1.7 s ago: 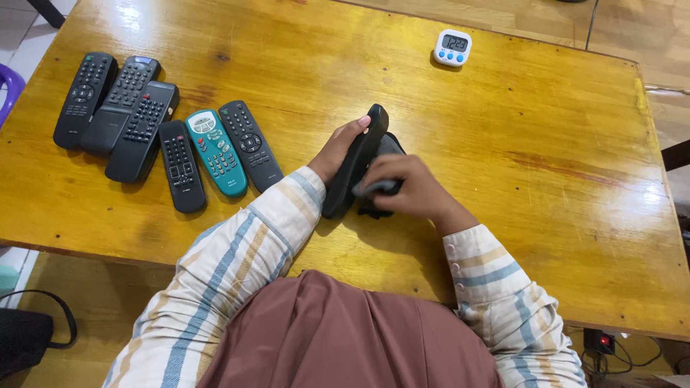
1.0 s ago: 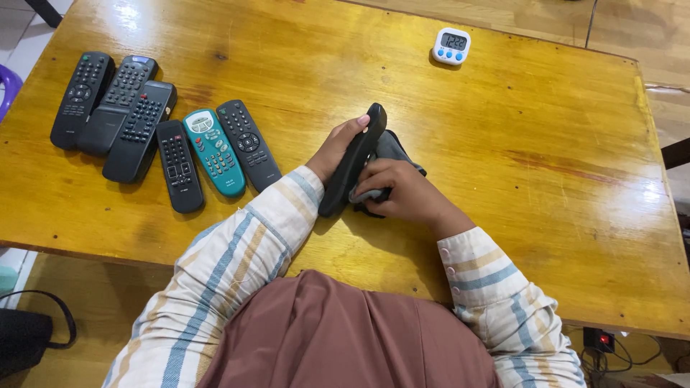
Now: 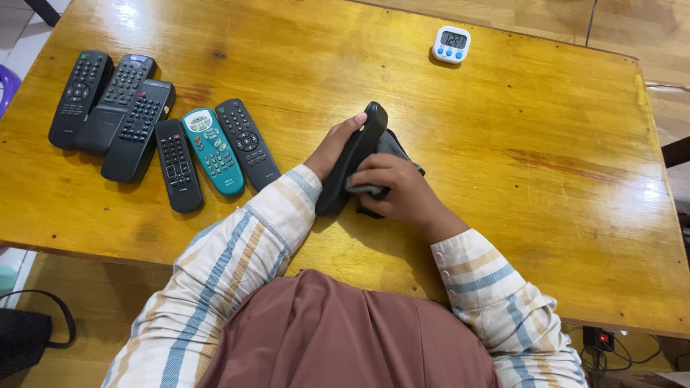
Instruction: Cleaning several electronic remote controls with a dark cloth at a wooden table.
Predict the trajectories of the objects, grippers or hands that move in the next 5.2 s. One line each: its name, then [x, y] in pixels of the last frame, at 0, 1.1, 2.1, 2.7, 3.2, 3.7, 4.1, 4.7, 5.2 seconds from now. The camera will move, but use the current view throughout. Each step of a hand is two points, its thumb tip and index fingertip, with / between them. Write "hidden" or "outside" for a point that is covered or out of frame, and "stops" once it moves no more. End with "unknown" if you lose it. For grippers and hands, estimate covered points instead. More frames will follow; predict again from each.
black remote with red button: [353, 160] [357, 169] [359, 172] [356, 167] [359, 164] [353, 156] [349, 149] [340, 144] [352, 158]
dark grey cloth: [385, 175] [390, 173] [389, 175] [388, 173] [390, 170] [378, 176] [375, 179] [382, 176] [370, 189]
left hand: [361, 115]/[370, 133] [375, 127]/[385, 143] [378, 134]/[384, 149] [372, 125]/[382, 144] [371, 120]/[387, 131] [359, 112]/[371, 128] [349, 104]/[359, 123] [332, 95]/[348, 101] [366, 113]/[368, 112]
right hand: [363, 194]/[353, 179] [401, 133]/[401, 117] [403, 130]/[404, 118] [402, 132]/[406, 118] [401, 135]/[410, 117] [368, 167]/[367, 152] [355, 194]/[346, 180] [348, 218]/[332, 202] [370, 174]/[356, 152]

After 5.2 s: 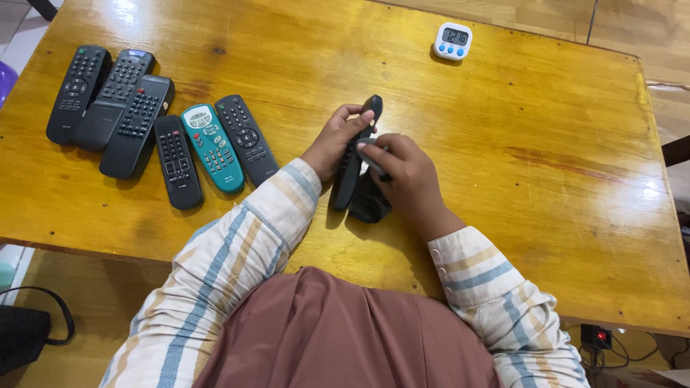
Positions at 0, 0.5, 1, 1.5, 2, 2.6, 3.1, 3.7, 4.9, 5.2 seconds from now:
black remote with red button: [353, 156] [357, 168] [365, 164] [364, 138] [342, 122] [328, 123] [347, 133] [379, 140] [364, 139] [341, 119]
dark grey cloth: [371, 188] [383, 175] [391, 173] [384, 180] [377, 189] [372, 186] [372, 189] [389, 187] stops
left hand: [367, 111]/[369, 111] [385, 146]/[390, 123] [384, 141]/[391, 133] [365, 111]/[364, 83] [319, 88]/[335, 81] [295, 92]/[325, 99] [345, 102]/[346, 86] [398, 147]/[386, 96] [374, 141]/[363, 87] [333, 100]/[341, 90]
right hand: [371, 173]/[357, 151] [403, 140]/[401, 114] [415, 127]/[411, 111] [387, 146]/[385, 131] [369, 164]/[365, 143] [355, 194]/[346, 173] [358, 181]/[352, 161] [403, 143]/[408, 126] [384, 176]/[372, 157] [378, 185]/[366, 168]

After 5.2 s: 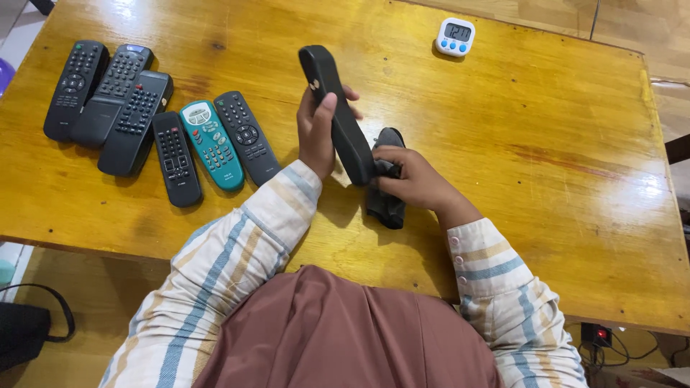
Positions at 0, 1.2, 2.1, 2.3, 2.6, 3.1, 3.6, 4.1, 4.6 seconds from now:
black remote with red button: [341, 116] [348, 105] [337, 127] [352, 134] [366, 156] [366, 162] [351, 137] [347, 134] [354, 149]
left hand: [333, 96]/[341, 87] [377, 116]/[324, 79] [331, 87]/[334, 97] [347, 96]/[355, 86] [364, 118]/[385, 99] [372, 118]/[390, 111] [348, 93]/[357, 113] [339, 87]/[353, 112] [365, 107]/[377, 113]
right hand: [378, 183]/[366, 165] [399, 140]/[402, 120] [364, 195]/[355, 182] [368, 183]/[359, 171] [390, 153]/[386, 138] [401, 146]/[399, 125] [365, 192]/[352, 179] [362, 203]/[351, 192] [370, 172]/[363, 158]

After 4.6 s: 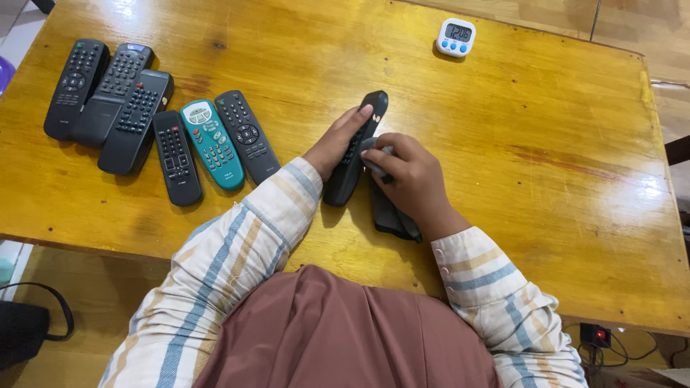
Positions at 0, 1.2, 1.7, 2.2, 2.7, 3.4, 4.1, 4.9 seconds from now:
left hand: [365, 107]/[378, 113] [374, 114]/[382, 120] [375, 115]/[382, 121] [373, 113]/[381, 118] [378, 126]/[380, 111] [367, 117]/[372, 110] [362, 107]/[381, 117] [368, 118]/[375, 139]
right hand: [370, 171]/[364, 158] [365, 188]/[358, 173] [361, 193]/[355, 180] [360, 192]/[354, 180] [362, 188]/[356, 175] [363, 174]/[354, 161] [364, 174]/[346, 157] [371, 180]/[350, 166]

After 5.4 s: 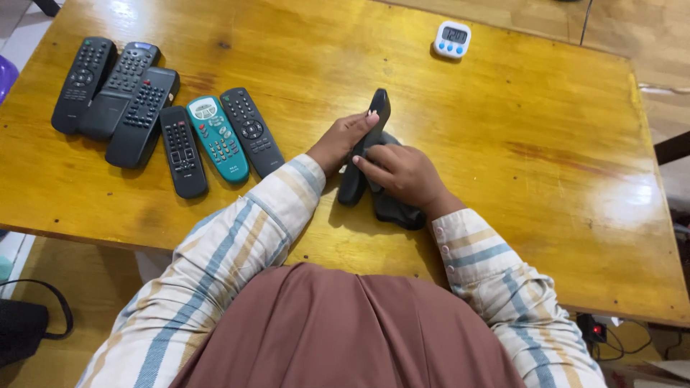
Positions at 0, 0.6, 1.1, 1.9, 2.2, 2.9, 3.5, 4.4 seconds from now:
black remote with red button: [364, 147] [361, 150] [366, 151] [359, 150] [358, 155] [357, 157] [360, 161] [360, 166]
left hand: [373, 114]/[382, 127] [370, 115]/[376, 130] [369, 111]/[397, 133] [367, 104]/[374, 126] [369, 107]/[377, 128] [365, 107]/[376, 128] [374, 114]/[383, 130] [378, 121]/[388, 127]
right hand: [373, 173]/[354, 161] [367, 175]/[348, 161] [373, 173]/[357, 153] [371, 179]/[366, 164] [379, 159]/[379, 144] [375, 172]/[369, 162] [387, 157]/[385, 147] [404, 129]/[405, 120]

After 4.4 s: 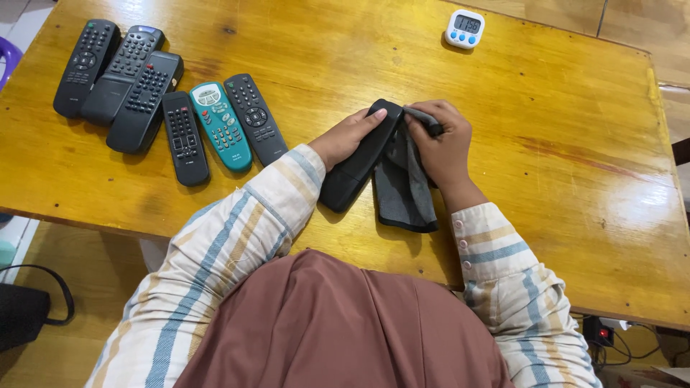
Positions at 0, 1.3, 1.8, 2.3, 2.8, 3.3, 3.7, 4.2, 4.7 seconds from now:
black remote with red button: [361, 156] [328, 108] [346, 122] [482, 53] [570, 96] stops
dark grey cloth: [405, 176] [395, 192] [396, 199] [400, 185] [401, 184] [403, 183] [394, 185] [405, 170] [408, 162]
dark grey remote with round button pad: [256, 121] [256, 121] [256, 121] [256, 121] [256, 121] [256, 121] [250, 110] [326, 116] [367, 152]
left hand: [382, 109]/[392, 116] [283, 74]/[326, 76] [308, 76]/[358, 96] [396, 149]/[397, 134] [396, 151]/[398, 135] [394, 143]/[397, 122] [334, 111]/[303, 81] [356, 124]/[336, 74] [383, 107]/[393, 116]
right hand: [408, 118]/[409, 108] [387, 177]/[383, 170] [367, 164]/[367, 142] [471, 101]/[503, 87] [545, 117]/[581, 110] [518, 99]/[550, 79] [394, 221]/[379, 166] [409, 146]/[407, 128] [411, 129]/[410, 107]

